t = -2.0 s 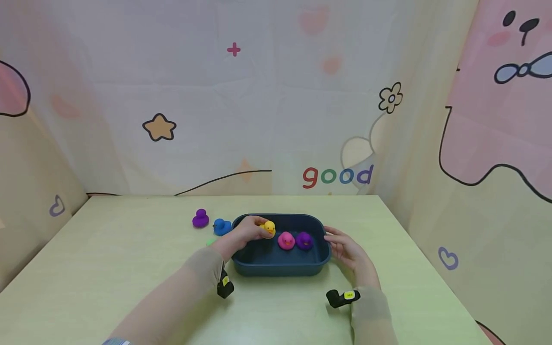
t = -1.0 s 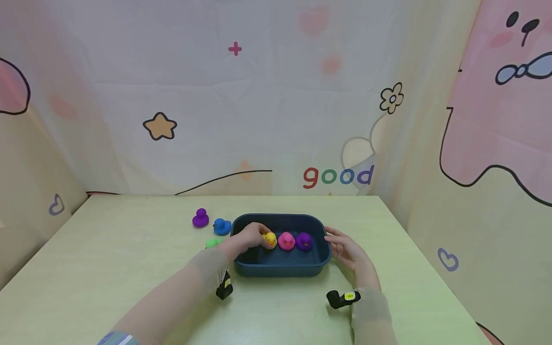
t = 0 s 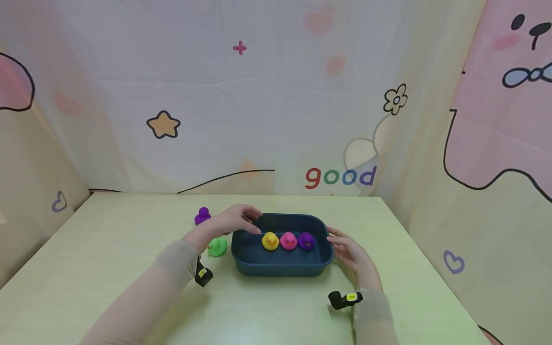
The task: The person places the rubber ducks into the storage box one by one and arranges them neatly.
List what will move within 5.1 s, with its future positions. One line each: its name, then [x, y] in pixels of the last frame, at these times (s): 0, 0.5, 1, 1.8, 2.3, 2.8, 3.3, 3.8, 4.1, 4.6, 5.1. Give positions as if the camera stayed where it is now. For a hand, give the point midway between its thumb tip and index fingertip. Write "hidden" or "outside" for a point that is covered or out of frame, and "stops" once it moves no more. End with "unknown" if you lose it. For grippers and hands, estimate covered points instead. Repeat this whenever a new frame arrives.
green rubber duck: [217, 246] [217, 246] [217, 246] [217, 246] [216, 246] [217, 246] [213, 242] [205, 233] [202, 232] [203, 229] [221, 221]
left hand: [265, 219] [237, 210] [218, 220] [222, 235] [224, 239] [226, 240] [223, 237] [215, 229] [212, 227] [213, 224] [229, 216]

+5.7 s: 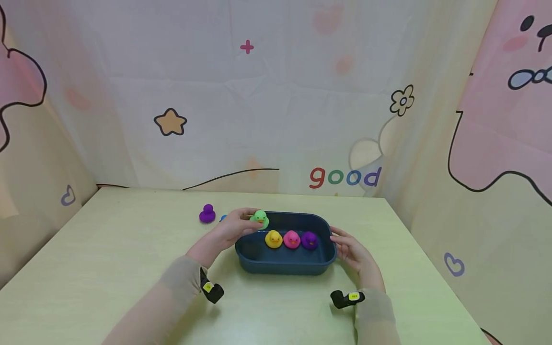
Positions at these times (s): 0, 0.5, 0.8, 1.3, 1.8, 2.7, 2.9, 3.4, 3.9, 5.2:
green rubber duck: [260, 219] [281, 225] [295, 233] [309, 247] [314, 253] [313, 259] stops
left hand: [265, 215] [286, 220] [300, 229] [312, 242] [319, 249] [313, 254] [311, 253] [297, 233] [261, 205] [236, 216]

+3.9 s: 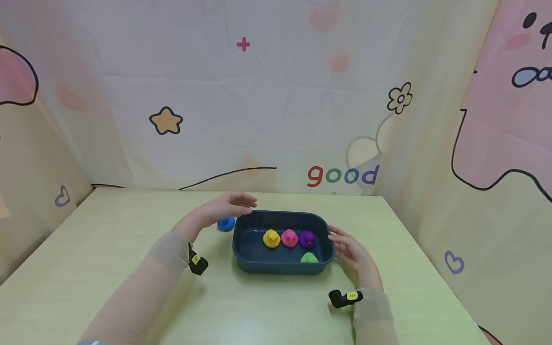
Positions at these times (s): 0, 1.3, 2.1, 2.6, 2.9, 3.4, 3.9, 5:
blue rubber duck: [226, 224] [226, 223] [223, 219] [215, 218] [213, 219] [213, 218] [222, 213] [277, 229]
left hand: [258, 204] [233, 216] [232, 216] [226, 214] [224, 215] [224, 214] [231, 210] [284, 226]

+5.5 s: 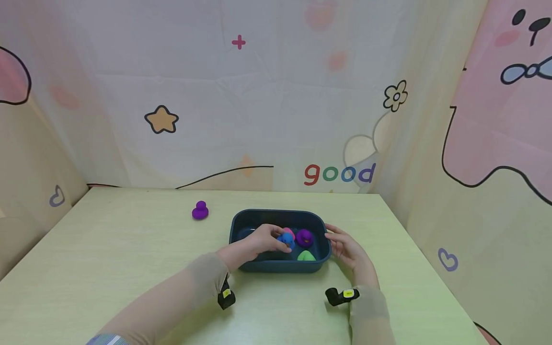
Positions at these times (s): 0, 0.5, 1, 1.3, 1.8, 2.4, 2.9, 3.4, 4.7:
blue rubber duck: [286, 241] [290, 251] [290, 253] stops
left hand: [291, 238] [294, 248] [292, 250] [292, 250] [290, 250] [273, 219] [238, 192] [214, 189] [212, 202]

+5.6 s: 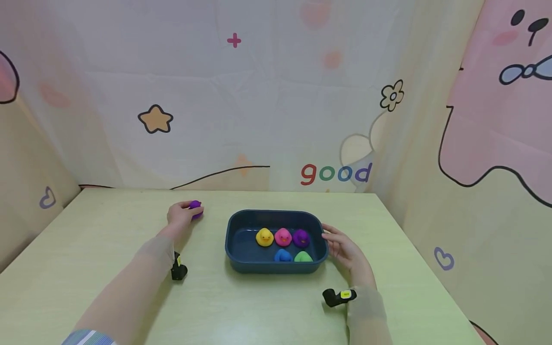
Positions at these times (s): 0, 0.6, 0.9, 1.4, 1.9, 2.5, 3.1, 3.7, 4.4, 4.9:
purple rubber duck: [196, 210] [197, 210] [199, 214] [196, 222] [194, 225] [194, 225] [194, 225] [195, 225] [195, 223] [193, 215]
left hand: [206, 202] [209, 203] [211, 209] [209, 216] [208, 219] [201, 207] [199, 201] [207, 215] [209, 219] [208, 211]

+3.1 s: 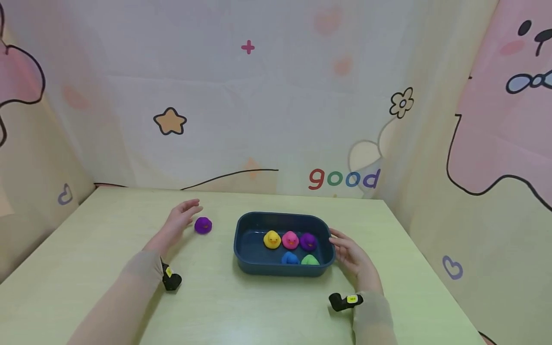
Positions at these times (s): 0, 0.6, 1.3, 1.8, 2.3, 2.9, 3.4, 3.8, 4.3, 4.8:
purple rubber duck: [203, 225] [204, 225] [204, 223] [203, 215] [211, 206] [243, 206] [261, 226] [270, 242] [273, 251] [273, 254]
left hand: [208, 202] [216, 215] [218, 219] [217, 212] [224, 204] [253, 205] [269, 224] [277, 240] [279, 249] [277, 251]

